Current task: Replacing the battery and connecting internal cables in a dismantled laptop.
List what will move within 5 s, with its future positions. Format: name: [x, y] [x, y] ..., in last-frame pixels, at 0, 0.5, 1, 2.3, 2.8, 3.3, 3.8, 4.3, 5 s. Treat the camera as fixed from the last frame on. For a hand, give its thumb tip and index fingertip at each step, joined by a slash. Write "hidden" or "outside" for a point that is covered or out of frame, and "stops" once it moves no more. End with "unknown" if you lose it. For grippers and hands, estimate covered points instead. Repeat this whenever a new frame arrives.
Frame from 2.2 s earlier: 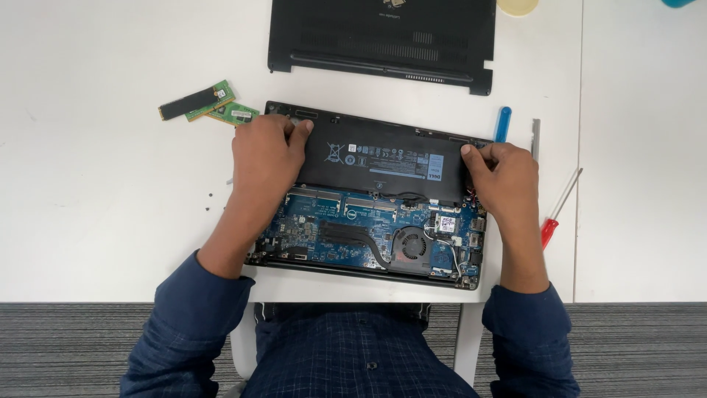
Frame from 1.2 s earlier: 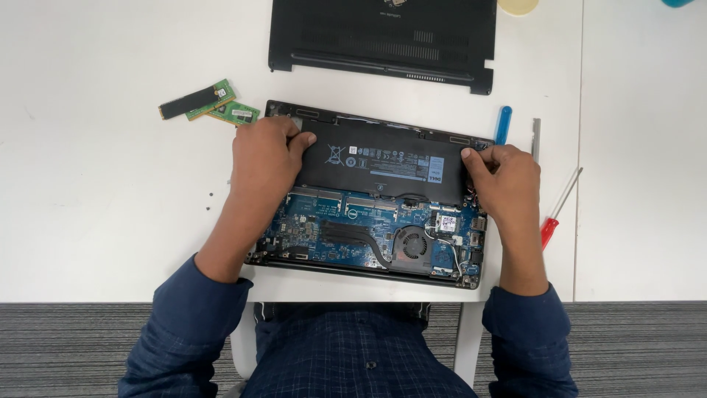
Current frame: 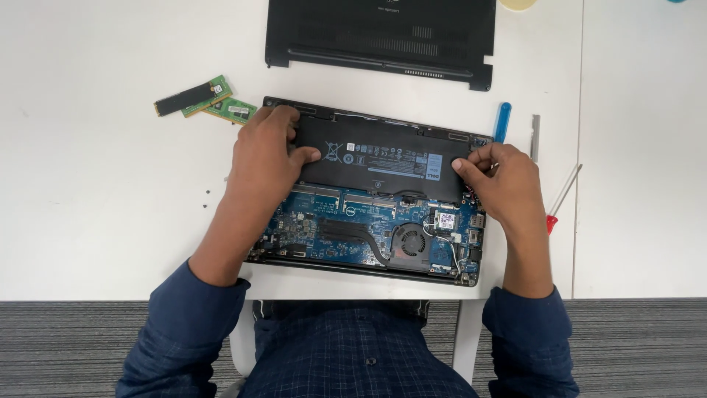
black laptop battery: [377, 156] [379, 159] [379, 163] [389, 162] [388, 163] [391, 154] [391, 153] [390, 152] [397, 153]
left hand: [316, 156]/[295, 127] [317, 159]/[318, 119] [312, 173]/[317, 147] [384, 209]/[379, 150] [383, 215]/[372, 143] [390, 232]/[368, 158] [391, 242]/[368, 162] [393, 243]/[366, 161] [264, 198]/[248, 203]
right hand: [456, 166]/[472, 166] [451, 172]/[455, 150] [440, 179]/[434, 159] [374, 224]/[402, 158] [383, 217]/[407, 154] [383, 214]/[420, 154] [390, 212]/[428, 155] [394, 216]/[424, 151] [498, 199]/[522, 179]

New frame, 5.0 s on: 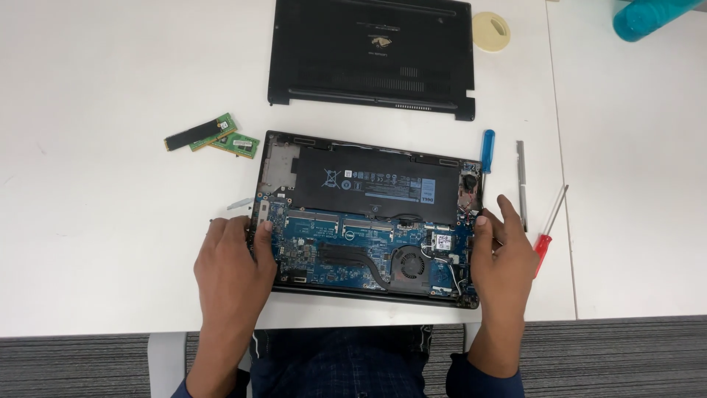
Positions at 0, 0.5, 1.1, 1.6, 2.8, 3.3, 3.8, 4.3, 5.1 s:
opened laptop with blue motherboard: [369, 217] [388, 208] [388, 210] [393, 211] [387, 212] stops
small white ribbon cable: [240, 203] [240, 203] [240, 203] [240, 203] [240, 203] [240, 203] [240, 203] [239, 201] [382, 234]
left hand: [266, 225]/[250, 231] [267, 219]/[266, 216] [317, 147]/[335, 142] [322, 156]/[334, 146] [219, 215]/[215, 213] [192, 228]/[187, 215] [224, 207]/[217, 197] [232, 203]/[229, 197] [373, 223]/[374, 226]
right hand: [482, 217]/[503, 198] [504, 205]/[515, 186] [495, 193]/[506, 176] [494, 193]/[506, 176] [466, 218]/[487, 193] [465, 224]/[485, 198] [470, 224]/[493, 204] [472, 228]/[491, 209] [390, 240]/[393, 227]

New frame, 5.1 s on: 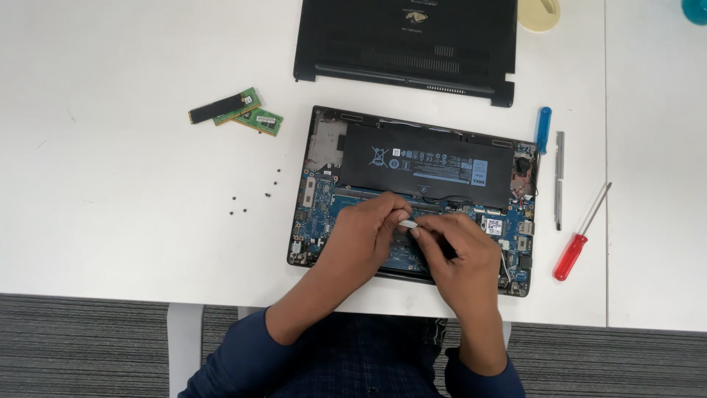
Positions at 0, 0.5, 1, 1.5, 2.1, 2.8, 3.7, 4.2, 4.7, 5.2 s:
small white ribbon cable: [408, 223] [418, 200] [407, 192] [406, 194] [400, 187] [402, 190] [411, 196] [413, 196] [414, 195] [413, 201]
left hand: [405, 211]/[405, 213] [348, 193]/[351, 183] [369, 198]/[372, 185] [381, 203]/[392, 189] [411, 208]/[405, 211] [388, 199]/[387, 192] [400, 199]/[401, 191] [394, 205]/[401, 193] [404, 200]/[406, 192] [398, 204]/[404, 194]
right hand: [419, 229]/[423, 217] [428, 209]/[433, 198] [417, 196]/[418, 185] [418, 199]/[419, 189] [419, 201]/[416, 189] [415, 192]/[413, 181] [435, 199]/[428, 185] [440, 197]/[434, 185] [430, 201]/[427, 188] [426, 203]/[422, 193]

